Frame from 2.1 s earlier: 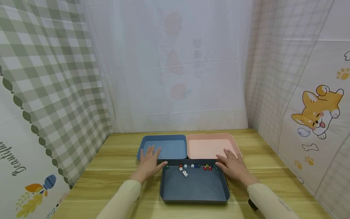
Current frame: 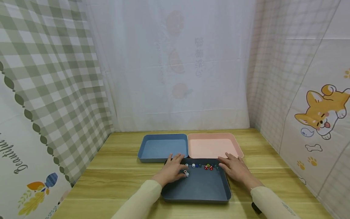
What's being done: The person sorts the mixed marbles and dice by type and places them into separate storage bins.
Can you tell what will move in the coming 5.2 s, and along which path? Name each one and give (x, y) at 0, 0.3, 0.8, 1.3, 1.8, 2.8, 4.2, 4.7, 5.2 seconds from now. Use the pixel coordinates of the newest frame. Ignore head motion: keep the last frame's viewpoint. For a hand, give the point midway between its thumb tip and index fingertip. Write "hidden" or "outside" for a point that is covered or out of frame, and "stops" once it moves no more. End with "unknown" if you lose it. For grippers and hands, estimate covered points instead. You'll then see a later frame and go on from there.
white die: (187, 175) (187, 175) (187, 173) (174, 153) (170, 147) (166, 152) stops
left hand: (191, 174) (191, 176) (191, 175) (177, 156) (173, 149) (168, 146) (189, 172) (190, 175) (190, 175)

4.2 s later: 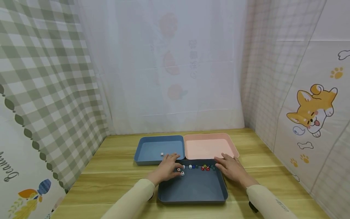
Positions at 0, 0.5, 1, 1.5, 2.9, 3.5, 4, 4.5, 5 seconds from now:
white die: (183, 173) (183, 174) (183, 174) (177, 160) (154, 155) stops
left hand: (186, 173) (187, 176) (186, 176) (179, 163) (162, 150) (168, 151) (179, 163) (183, 174) (183, 175)

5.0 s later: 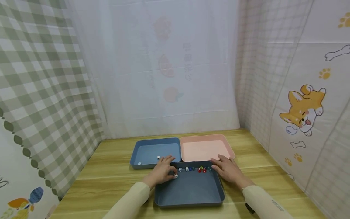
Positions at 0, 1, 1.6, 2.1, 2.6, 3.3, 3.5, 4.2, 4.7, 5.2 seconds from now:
white die: (176, 175) (164, 151) (158, 148) (163, 151) stops
clear glass marble: (211, 170) (211, 170) (211, 170) (211, 170) (211, 170) (211, 170) (211, 170) (211, 170) (210, 170) (207, 161)
left hand: (179, 178) (167, 154) (161, 150) (162, 150) (163, 157) (161, 170) (161, 171) unknown
right hand: (216, 164) (216, 164) (216, 164) (216, 164) (216, 165) (215, 164) (216, 164) (213, 170) (215, 174) (211, 163)

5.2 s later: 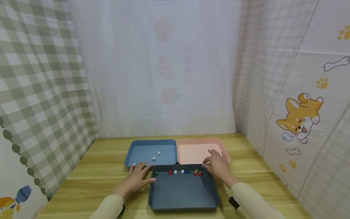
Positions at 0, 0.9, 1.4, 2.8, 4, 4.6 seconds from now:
clear glass marble: (203, 164) (206, 150) (197, 148) stops
red die: (200, 174) (200, 174) (200, 174) (200, 174) (200, 174) (186, 158)
right hand: (207, 167) (210, 151) (208, 143) (204, 172) (204, 176) (189, 160)

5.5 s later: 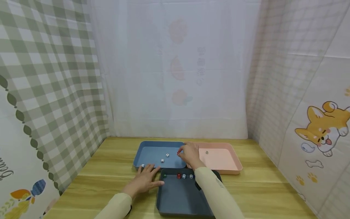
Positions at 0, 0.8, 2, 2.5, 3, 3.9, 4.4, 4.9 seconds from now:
red die: (179, 153) (173, 160) stops
red die: (203, 179) (203, 179) (203, 179) (202, 180) (199, 180) (190, 156) (185, 152) (175, 155)
right hand: (181, 156) (197, 151) (209, 182) (207, 182) (203, 181) (194, 158) (188, 154) (178, 157)

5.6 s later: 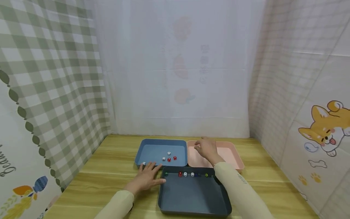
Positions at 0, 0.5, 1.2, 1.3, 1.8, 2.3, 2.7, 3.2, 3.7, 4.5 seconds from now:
clear glass marble: (211, 176) (211, 176) (211, 176) (211, 176) (208, 176) (208, 164) (219, 153) (218, 150) (210, 151) (210, 151)
right hand: (198, 147) (211, 161) (215, 179) (215, 180) (212, 180) (212, 167) (222, 155) (222, 149) (224, 153) (217, 173)

